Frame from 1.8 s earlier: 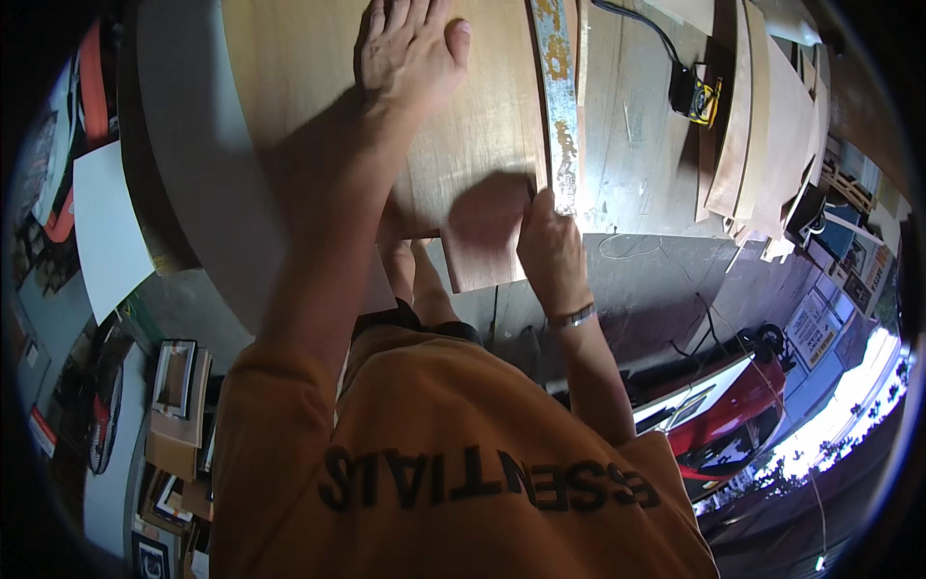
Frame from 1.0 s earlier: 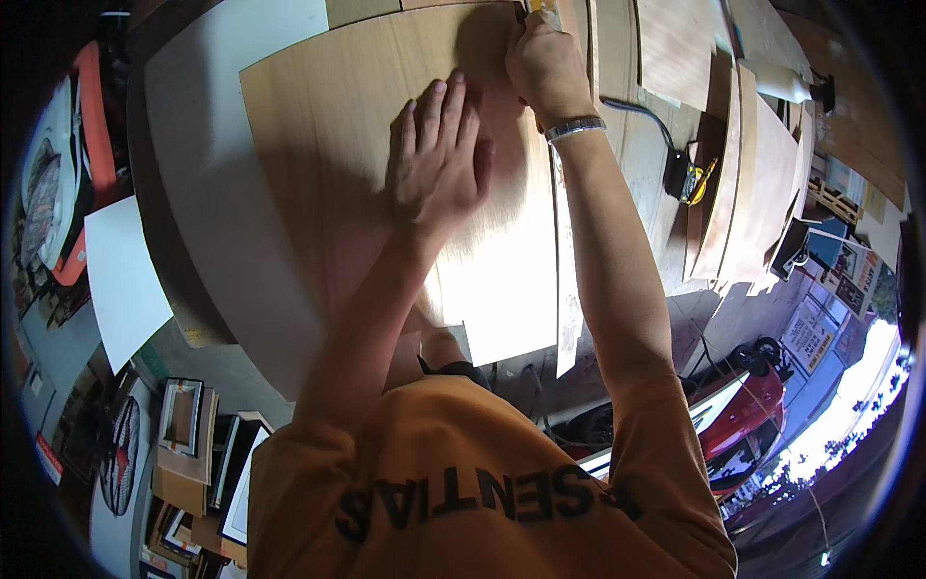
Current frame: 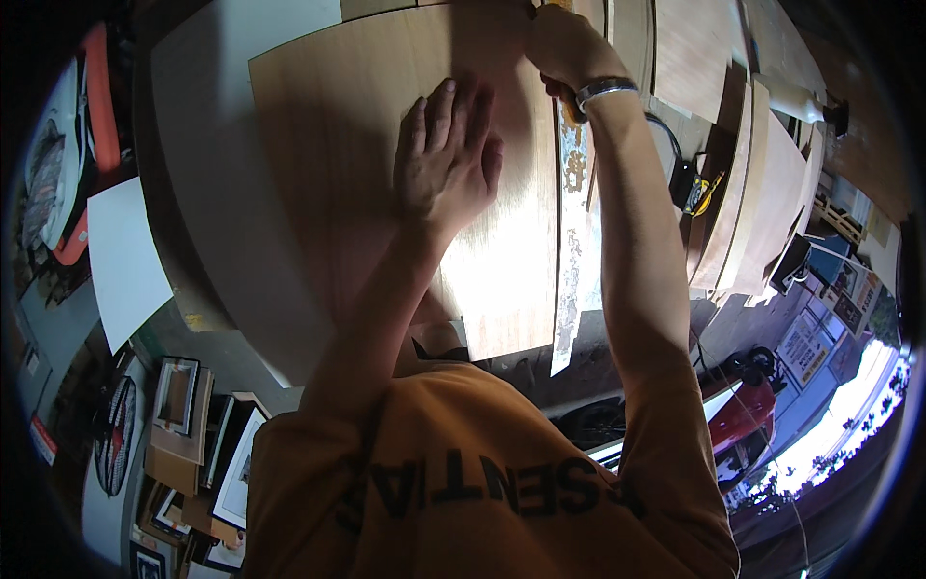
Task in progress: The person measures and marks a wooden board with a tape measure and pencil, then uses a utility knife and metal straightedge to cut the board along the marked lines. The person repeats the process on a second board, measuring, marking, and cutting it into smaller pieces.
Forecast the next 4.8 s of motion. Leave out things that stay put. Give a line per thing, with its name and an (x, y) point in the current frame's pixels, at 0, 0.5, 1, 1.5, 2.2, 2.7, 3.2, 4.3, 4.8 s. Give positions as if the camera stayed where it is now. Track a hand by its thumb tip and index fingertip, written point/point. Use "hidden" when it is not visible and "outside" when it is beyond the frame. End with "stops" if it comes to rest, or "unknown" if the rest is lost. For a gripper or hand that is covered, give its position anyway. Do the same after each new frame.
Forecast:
yellow utility knife: (558, 87) (542, 278) (582, 126) (540, 40) (642, 166) stops
tan rectangular plywood board: (405, 166) (405, 166) (405, 166) (405, 166) (405, 166) (409, 159) (390, 183) outside outside
white sheet with handwritten notes: (214, 181) (214, 181) (214, 181) (214, 181) (214, 181) (214, 181) (214, 181) (303, 164) (318, 176)
left hand: (497, 142)/(486, 90) (492, 127)/(483, 76) (497, 140)/(484, 87) (501, 149)/(487, 95) (502, 148)/(489, 92) (334, 265)/(307, 252) (275, 304)/(281, 293) (265, 273)/(216, 262) (301, 283)/(242, 274)
right hand: (534, 40)/(536, 61) (539, 285)/(546, 287) (576, 127)/(584, 127) (538, 36)/(541, 43) (622, 154)/(632, 158) (508, 279)/(537, 245) (512, 280)/(540, 240) (501, 260)/(496, 251) (675, 172)/(697, 160)

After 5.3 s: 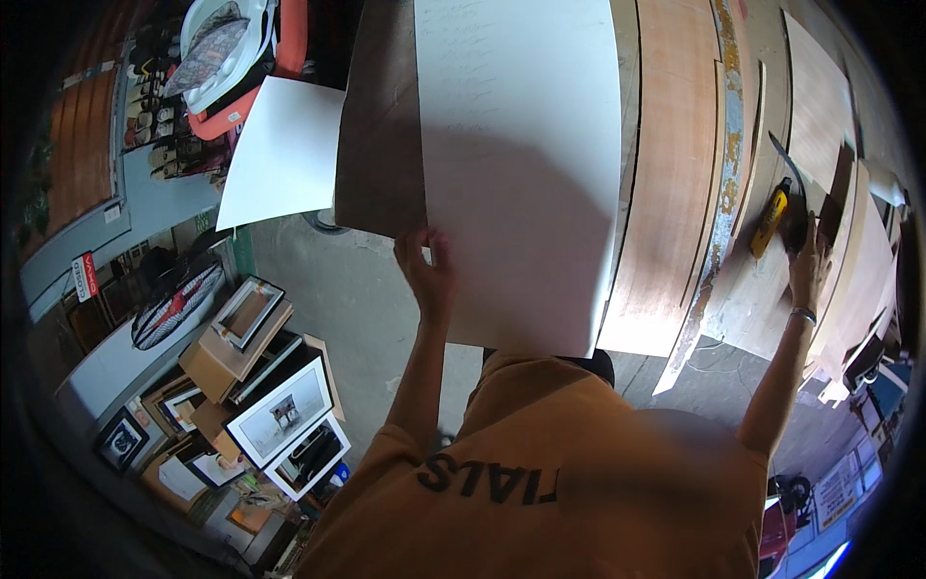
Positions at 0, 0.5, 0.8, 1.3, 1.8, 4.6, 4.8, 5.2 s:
white sheet with handwritten notes: (518, 166) (523, 162) (479, 160) (455, 148) stops
long metal straightedge: (728, 174) (728, 174) (733, 187) (761, 202) (763, 221) stops
thin plywood strip: (715, 174) (715, 174) (715, 174) (715, 174) (705, 162) (765, 151) stops
left hand: (449, 236)/(427, 225) (423, 275)/(428, 276) (387, 255)/(393, 257) (393, 253)/(385, 249) (578, 319)/(571, 308) (568, 268)/(571, 256) (623, 331)/(624, 323) (656, 362)/(657, 351)
right hand: (800, 243)/(812, 213) (670, 358)/(691, 365) (662, 354)/(677, 361) (683, 363)/(691, 375) (672, 249)/(688, 241) unknown

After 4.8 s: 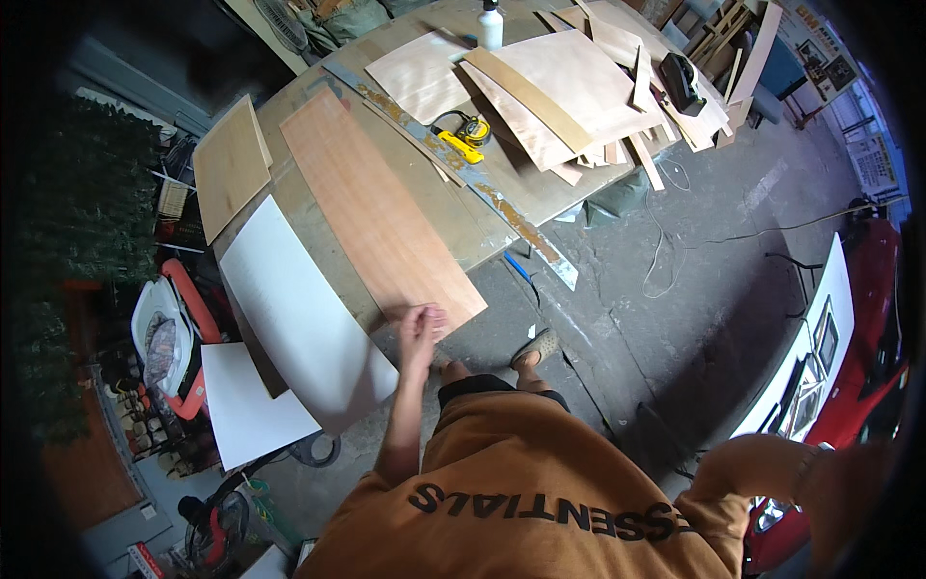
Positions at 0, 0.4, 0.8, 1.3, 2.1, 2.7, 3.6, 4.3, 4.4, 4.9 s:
black tape dispenser: (681, 84) (681, 84) (681, 84) (681, 84) (681, 84) (681, 84) (681, 84) (677, 85) (672, 84) (661, 74)
large pale plywood board with notched corner: (637, 43) (637, 43) (637, 43) (637, 43) (637, 43) (637, 43) (637, 43) (690, 74) (687, 78) (681, 79)
left hand: (430, 309)/(436, 307) (494, 303)/(493, 299) (506, 291)/(500, 288) (422, 298)/(422, 291) (406, 299)/(412, 300) (396, 290)/(393, 287) (689, 188)/(669, 166) (686, 119)/(666, 104) (679, 113)/(657, 102) (674, 95)/(651, 86)

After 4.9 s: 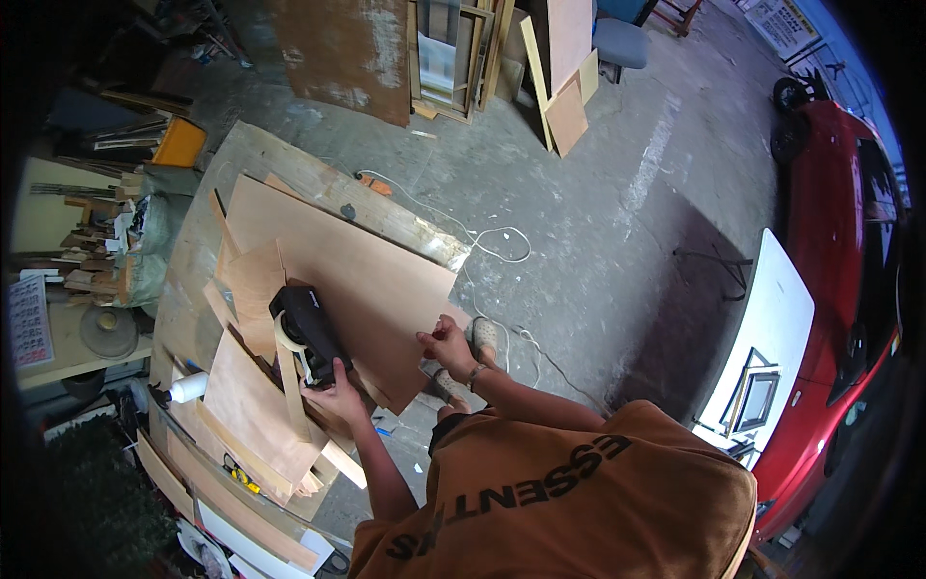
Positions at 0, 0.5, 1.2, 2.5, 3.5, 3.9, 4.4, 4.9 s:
black and yellow tape measure: (239, 472) (239, 472) (239, 472) (239, 472) (239, 472) (239, 472) (237, 465) (207, 493)
black tape dispenser: (308, 336) (306, 331) (309, 324) hidden (280, 365) stops
large pale plywood board with notched corner: (354, 282) (366, 243) (490, 170) (273, 517) outside (280, 549) (278, 525) (288, 529)
left hand: (335, 359)/(306, 368) (338, 349)/(312, 366) (354, 332)/(327, 353) outside/(322, 571) outside (244, 549)/(249, 552) (240, 520)/(242, 524) (243, 531)/(244, 523)
right hand: (417, 334)/(422, 326) (459, 259)/(452, 263) (672, 226)/(665, 215) (354, 445)/(341, 422) (273, 567)/(275, 562) (280, 522)/(287, 521) (246, 462)/(232, 455) (219, 499)/(207, 478)

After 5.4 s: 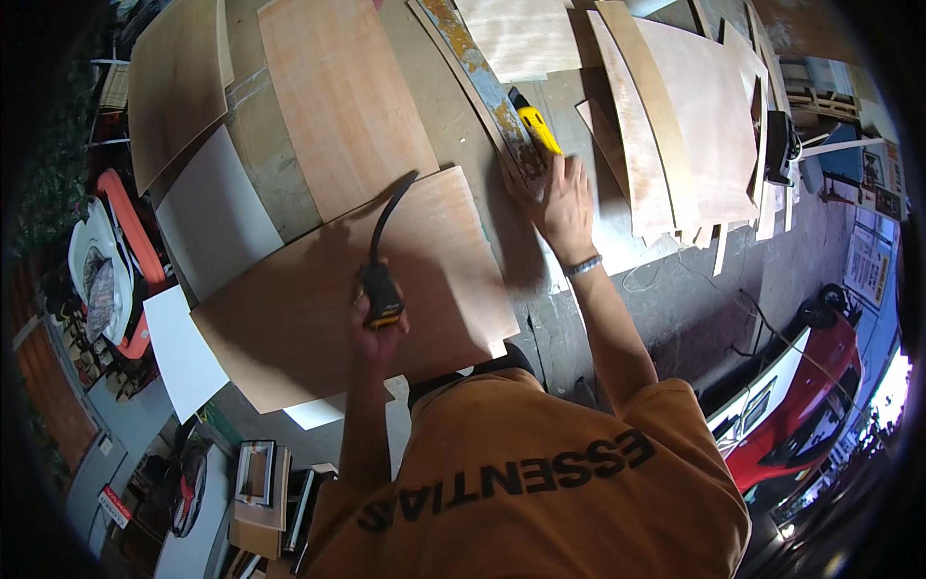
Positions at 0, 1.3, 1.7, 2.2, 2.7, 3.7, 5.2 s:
long metal straightedge: (514, 145) (549, 206) stops
black and yellow tape measure: (380, 295) (377, 365) (390, 413) (401, 406) (389, 402) (239, 318) (252, 306)
yellow and black pencil: hidden hidden hidden hidden (661, 148) (528, 189) (393, 255)
pale plywood sheet topped with a tan slat: (680, 119) (690, 140) (714, 149) (721, 153) (710, 116) stops
left hand: (352, 296)/(378, 260) (343, 336)/(374, 338) (365, 382)/(388, 386) (384, 404)/(393, 375) (376, 432)/(378, 364) (260, 303)/(224, 313) (275, 287)/(237, 297)
right hand: (519, 185)/(551, 158) (661, 225)/(645, 218) (717, 225)/(708, 217) (681, 225)/(685, 222) (654, 164)/(660, 175) (504, 183)/(503, 172) (373, 242)/(371, 235)

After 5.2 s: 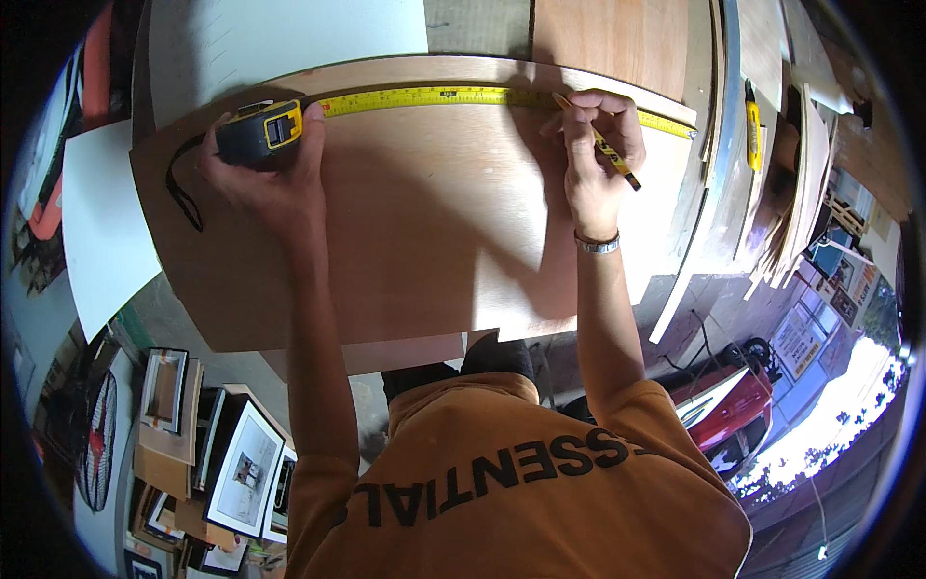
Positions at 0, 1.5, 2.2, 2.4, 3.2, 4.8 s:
black and yellow tape measure: (262, 133) hidden outside (265, 111) (198, 206) (202, 205)
yellow and black pencil: (599, 143) (609, 311) (561, 292) (567, 287) (613, 263) (490, 175)
left hand: (320, 113)/(229, 117) (658, 10)/outside outside (330, 83)/(237, 78) (235, 179)/(169, 200) (247, 174)/(171, 192)
right hand: (571, 110)/(575, 100) (593, 294)/(601, 285) (539, 277)/(557, 258) (550, 278)/(558, 261) (600, 240)/(603, 229) (440, 150)/(431, 157)

